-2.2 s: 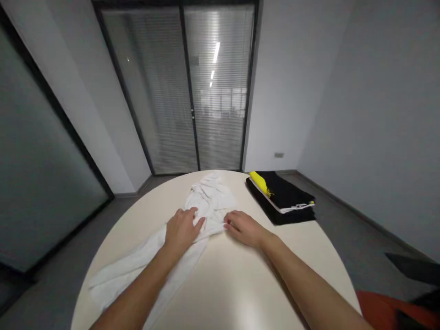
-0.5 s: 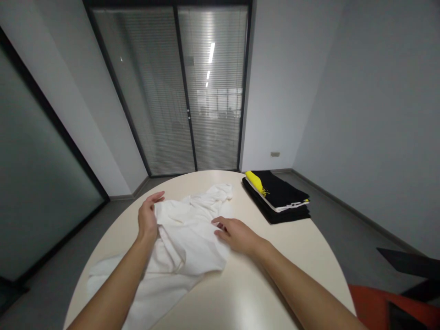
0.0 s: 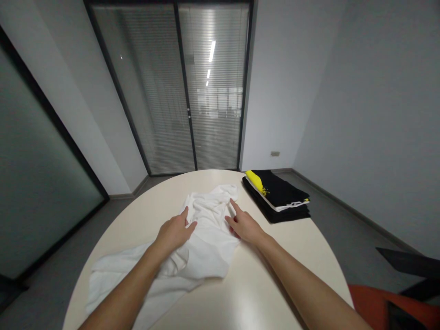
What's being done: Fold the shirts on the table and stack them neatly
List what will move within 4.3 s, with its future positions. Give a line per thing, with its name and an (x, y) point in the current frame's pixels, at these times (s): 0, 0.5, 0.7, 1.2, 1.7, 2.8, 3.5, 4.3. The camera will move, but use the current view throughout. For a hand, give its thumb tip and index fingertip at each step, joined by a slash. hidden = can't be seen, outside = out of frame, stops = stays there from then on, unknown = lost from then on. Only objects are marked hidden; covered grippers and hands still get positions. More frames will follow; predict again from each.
white T-shirt: (192, 250) (194, 264) (194, 265) (197, 268) (194, 263) stops
left hand: (195, 222)/(191, 213) (202, 224)/(200, 223) (192, 224)/(190, 217) (215, 226)/(210, 203) (193, 216)/(196, 212) (197, 207)/(202, 206) (192, 214)/(185, 203) (190, 216)/(183, 207)
right hand: (227, 218)/(230, 200) (235, 212)/(235, 204) (239, 205)/(238, 204) (223, 219)/(219, 196) (218, 229)/(216, 214) (233, 213)/(233, 213) (240, 211)/(244, 212) (242, 223)/(239, 205)

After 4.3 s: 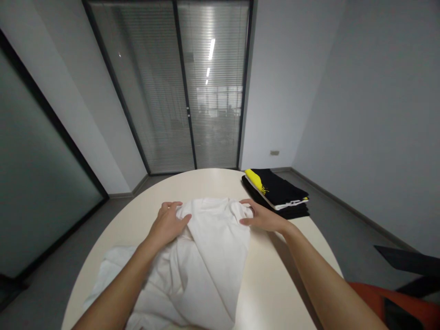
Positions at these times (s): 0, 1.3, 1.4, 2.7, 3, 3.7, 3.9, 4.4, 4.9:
white T-shirt: (191, 262) (192, 254) (192, 254) (183, 230) (179, 218) (189, 232) (180, 228) (184, 248) (187, 235)
left hand: (189, 214)/(182, 205) (191, 234)/(191, 208) (189, 231)/(191, 207) (182, 208)/(182, 209) (165, 204)/(164, 204) (191, 215)/(194, 210) (176, 207)/(177, 204) (195, 222)/(201, 212) (192, 216)/(194, 216)
right hand: (241, 221)/(238, 203) (237, 217)/(234, 203) (238, 215)/(235, 200) (241, 206)/(241, 208) (255, 194)/(252, 193) (229, 228)/(227, 228) (240, 218)/(239, 220) (224, 224)/(217, 216) (225, 222)/(222, 224)

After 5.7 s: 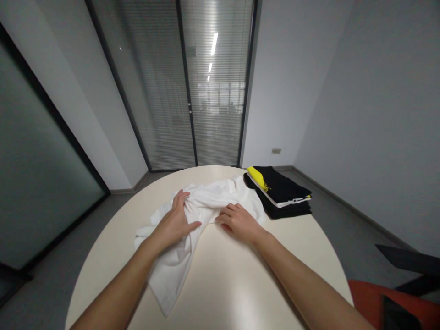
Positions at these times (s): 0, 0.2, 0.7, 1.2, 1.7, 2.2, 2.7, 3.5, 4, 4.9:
white T-shirt: (195, 214) (196, 214) (194, 212) (197, 217) (202, 215) (206, 208) (206, 209) (208, 204) (209, 208) (213, 209)
left hand: (199, 221)/(189, 194) (192, 220)/(192, 197) (183, 201)/(183, 192) (179, 204)/(180, 198) (193, 236)/(198, 205) (186, 201)/(186, 200) (182, 205)/(185, 206) (197, 206)/(197, 213) (206, 209)/(202, 220) (202, 212)/(202, 211)
right hand: (223, 224)/(218, 222) (225, 220)/(224, 222) (231, 212)/(228, 212) (239, 208)/(233, 203) (231, 215)/(227, 215) (246, 194)/(244, 193) (239, 203)/(236, 201) (244, 198)/(241, 194) (228, 212)/(226, 209) (232, 212)/(227, 196)

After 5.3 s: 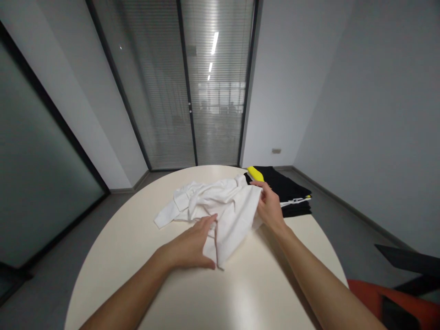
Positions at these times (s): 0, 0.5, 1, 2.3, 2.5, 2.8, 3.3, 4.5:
white T-shirt: (217, 205) (216, 203) (209, 243) (216, 256) stops
left hand: (215, 268)/(219, 216) (194, 207)/(194, 207) (196, 213)/(198, 222) (185, 216)/(183, 209) (182, 213)/(172, 226) (178, 218)/(175, 212) (146, 198)/(145, 199) (182, 206)/(185, 200)
right hand: (254, 193)/(250, 184) (260, 193)/(249, 187) (238, 238)/(229, 246) (228, 225)/(222, 220) (236, 210)/(238, 200) (234, 217)/(233, 210) (243, 208)/(244, 210) (241, 209)/(239, 212)

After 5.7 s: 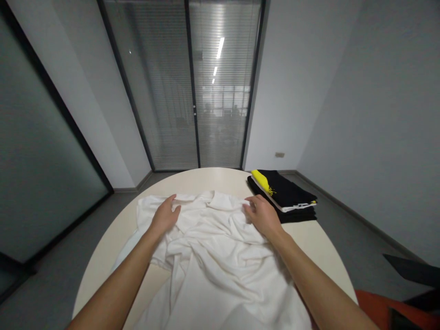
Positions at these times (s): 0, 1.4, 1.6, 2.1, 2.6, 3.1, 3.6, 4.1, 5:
white T-shirt: (217, 257) (211, 236) (210, 233) (210, 242) (208, 247) (209, 239) (208, 244) (208, 250) (211, 251)
left hand: (178, 205)/(176, 195) (187, 199)/(179, 180) (186, 196)/(181, 179) (178, 200)/(177, 198) (180, 210)/(171, 204) (173, 197)/(171, 193) (171, 206)/(165, 201) (154, 221)/(156, 212) (203, 206)/(202, 198)
right hand: (246, 205)/(245, 200) (237, 183)/(232, 170) (238, 186)/(233, 173) (231, 195)/(232, 192) (218, 216)/(230, 205) (223, 205)/(229, 195) (234, 195)/(233, 198) (237, 198)/(234, 204) (239, 201)/(234, 203)

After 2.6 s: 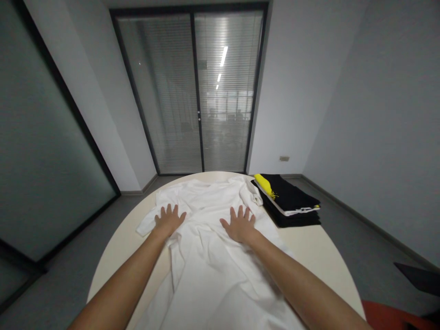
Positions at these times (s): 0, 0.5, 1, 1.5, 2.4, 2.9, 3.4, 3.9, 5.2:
white T-shirt: (212, 249) (213, 242) (212, 246) (211, 252) (215, 253) (217, 263) (216, 255) (216, 252) (209, 250)
left hand: (184, 212)/(176, 207) (178, 200)/(176, 196) (176, 209)/(170, 204) (160, 223)/(162, 214) (207, 209)/(206, 201) (216, 250)/(219, 233) (216, 222)/(207, 211) (209, 207)/(209, 205) (242, 306)/(257, 284)
right hand: (222, 219)/(233, 208) (227, 208)/(232, 199) (237, 198)/(236, 201) (240, 202)/(237, 208) (242, 204)/(237, 207) (239, 221)/(239, 214) (231, 216)/(235, 208) (235, 210)/(236, 205) (233, 218)/(234, 206)

